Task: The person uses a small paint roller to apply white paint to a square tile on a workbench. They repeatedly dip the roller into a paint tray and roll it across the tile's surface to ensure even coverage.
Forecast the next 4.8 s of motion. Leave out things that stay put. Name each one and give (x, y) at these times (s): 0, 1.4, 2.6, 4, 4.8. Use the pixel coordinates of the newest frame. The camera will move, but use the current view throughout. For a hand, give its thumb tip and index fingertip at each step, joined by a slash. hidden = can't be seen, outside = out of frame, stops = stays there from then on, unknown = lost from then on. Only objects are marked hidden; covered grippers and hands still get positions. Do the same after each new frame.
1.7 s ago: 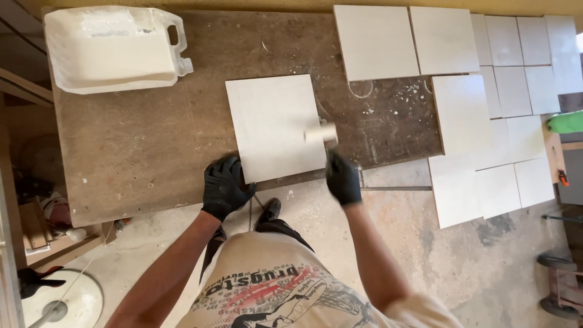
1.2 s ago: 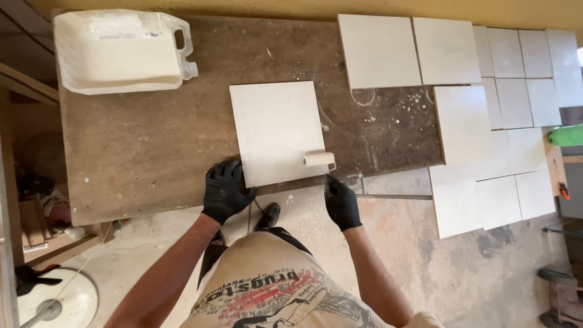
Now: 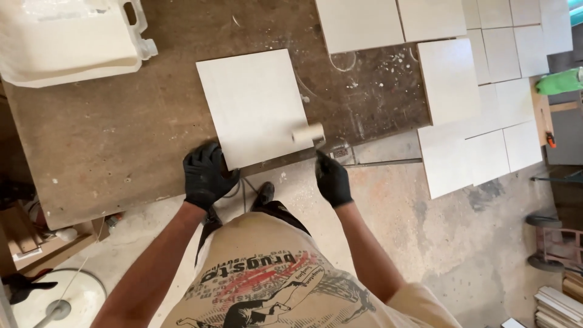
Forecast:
small paint roller: (310, 134) (302, 137) (250, 167) (252, 171) (209, 72)
left hand: (240, 170)/(220, 149) (222, 166)/(225, 146) (172, 144)/(178, 136) (172, 147)/(179, 138) (171, 149)/(178, 142)
right hand: (315, 164)/(314, 151) (335, 133)/(319, 127) (265, 194)/(261, 182) (261, 201)/(258, 189) (222, 103)/(223, 91)

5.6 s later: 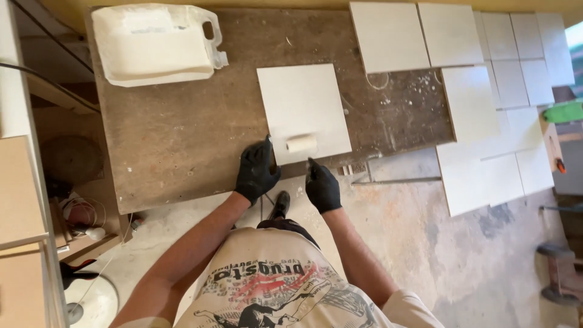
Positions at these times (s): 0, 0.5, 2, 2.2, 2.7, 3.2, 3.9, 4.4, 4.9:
small paint roller: (302, 144) (287, 81) (318, 158) (323, 148) (290, 50) (322, 146) (299, 48) (337, 132) (305, 49)
white square tile: (303, 113) (302, 114) (303, 108) (304, 109) (298, 98) stops
left hand: (277, 167)/(268, 138) (275, 165)/(270, 140) (277, 163)/(270, 135) (279, 162)/(271, 132) (278, 161)/(270, 133) (283, 152)/(272, 125) (280, 154)/(271, 124) (282, 150)/(274, 123) (281, 146)/(271, 122)
right hand: (309, 170)/(309, 158) (293, 105)/(293, 97) (325, 186)/(325, 174) (328, 175)/(328, 164) (298, 74)/(297, 66) (330, 173)/(329, 162) (306, 73)/(304, 66) (345, 162)/(344, 148) (312, 72)/(311, 65)

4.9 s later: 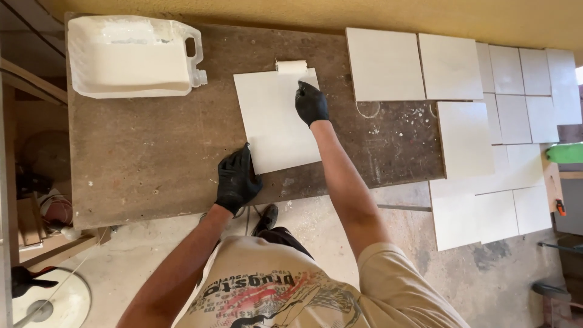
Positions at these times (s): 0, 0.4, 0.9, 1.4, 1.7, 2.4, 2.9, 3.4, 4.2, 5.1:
small paint roller: (293, 68) (323, 166) (310, 76) (332, 164) (327, 125) (336, 159) (313, 69) (317, 73) (325, 93) (352, 161)
right hand: (299, 93)/(299, 85) (329, 194)/(330, 179) (315, 99)/(314, 93) (338, 194)/(339, 178) (330, 150)/(331, 141) (342, 185)/(344, 172) (319, 92)/(319, 91) (323, 98)/(325, 98) (328, 117)/(328, 109) (360, 190)/(361, 175)

